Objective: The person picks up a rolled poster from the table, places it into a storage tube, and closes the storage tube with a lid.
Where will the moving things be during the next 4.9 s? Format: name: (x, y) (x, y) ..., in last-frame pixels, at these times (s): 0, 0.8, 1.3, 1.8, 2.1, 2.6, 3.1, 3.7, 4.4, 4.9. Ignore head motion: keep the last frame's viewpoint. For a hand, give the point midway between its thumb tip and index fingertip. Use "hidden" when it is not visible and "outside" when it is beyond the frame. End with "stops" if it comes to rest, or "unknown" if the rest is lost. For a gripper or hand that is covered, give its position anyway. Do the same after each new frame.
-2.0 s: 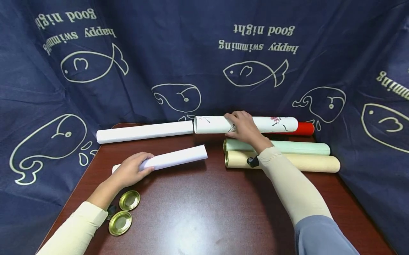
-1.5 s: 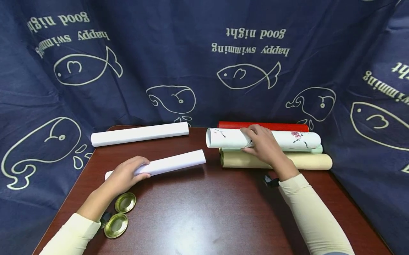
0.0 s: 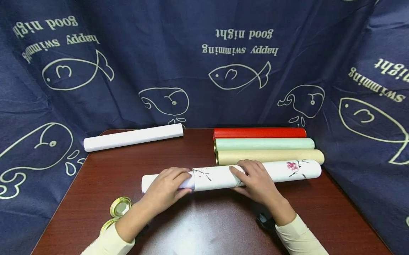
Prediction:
white floral storage tube: (257, 174) (257, 177) (253, 178) (255, 179) (258, 179) (256, 179) (255, 180) (250, 182) (250, 181) (253, 183)
gold metal lid: (121, 207) (121, 207) (121, 207) (121, 207) (121, 207) (122, 206) (137, 197) (178, 186) (190, 186) (191, 187)
left hand: (194, 183) (163, 182) (190, 186) (178, 188) (141, 197) (132, 206) (147, 196) (184, 186) (197, 187) (199, 190)
right hand: (235, 178) (237, 181) (234, 182) (237, 183) (239, 183) (239, 182) (236, 184) (232, 186) stops

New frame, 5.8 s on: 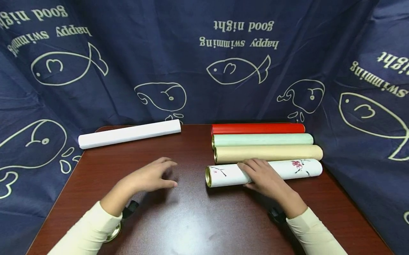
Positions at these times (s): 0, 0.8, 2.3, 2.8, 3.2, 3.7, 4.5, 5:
white floral storage tube: (264, 172) (265, 156) (270, 156) stops
red storage tube: (258, 129) (258, 129) (258, 129) (254, 119) (251, 120) (238, 120) (220, 121) (208, 119)
rolled white poster: (130, 134) (130, 133) (133, 147) (133, 155) (132, 161) (132, 165) (131, 174) (131, 175)
gold metal lid: (208, 177) (211, 157) (216, 157) stops
left hand: (181, 174) (140, 130) (143, 147) (144, 155) (144, 162) (147, 164) (144, 175) (145, 176)
right hand: (245, 175) (244, 158) (250, 133) (240, 120) (232, 118) (217, 119) (199, 123) (188, 119)

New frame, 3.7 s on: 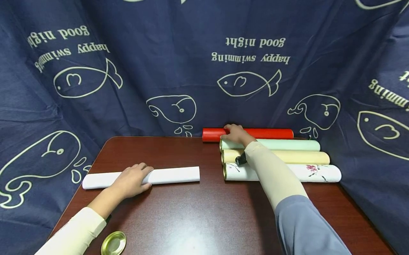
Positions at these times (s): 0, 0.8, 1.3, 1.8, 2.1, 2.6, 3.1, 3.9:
red storage tube: (248, 135) (229, 134) (216, 132) (222, 129) (244, 130) (285, 150) (304, 187) (291, 202)
rolled white poster: (141, 178) (139, 188) (139, 189) (139, 193) (136, 190) (137, 185) (139, 190) (168, 200)
left hand: (155, 177) (152, 188) (153, 189) (154, 191) (152, 188) (149, 185) (153, 190) (197, 199)
right hand: (226, 132) (208, 136) (197, 132) (200, 130) (216, 132) (244, 149) (256, 179) (246, 195)

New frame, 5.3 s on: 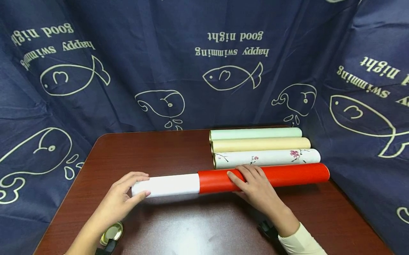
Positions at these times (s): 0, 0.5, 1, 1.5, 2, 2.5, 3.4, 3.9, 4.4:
red storage tube: (264, 178) (254, 180) (254, 181) (257, 180) (258, 180) (257, 181) (249, 183) (252, 185) (259, 180)
gold metal lid: (111, 233) (111, 233) (111, 233) (111, 233) (111, 233) (113, 230) (183, 189) (189, 192) (203, 186)
left hand: (153, 187) (188, 190) (195, 188) (182, 184) (137, 222) (127, 231) (188, 189) (196, 191) (193, 183)
right hand: (235, 183) (228, 187) (229, 187) (231, 185) (234, 184) (233, 185) (226, 189) (226, 191) (237, 185)

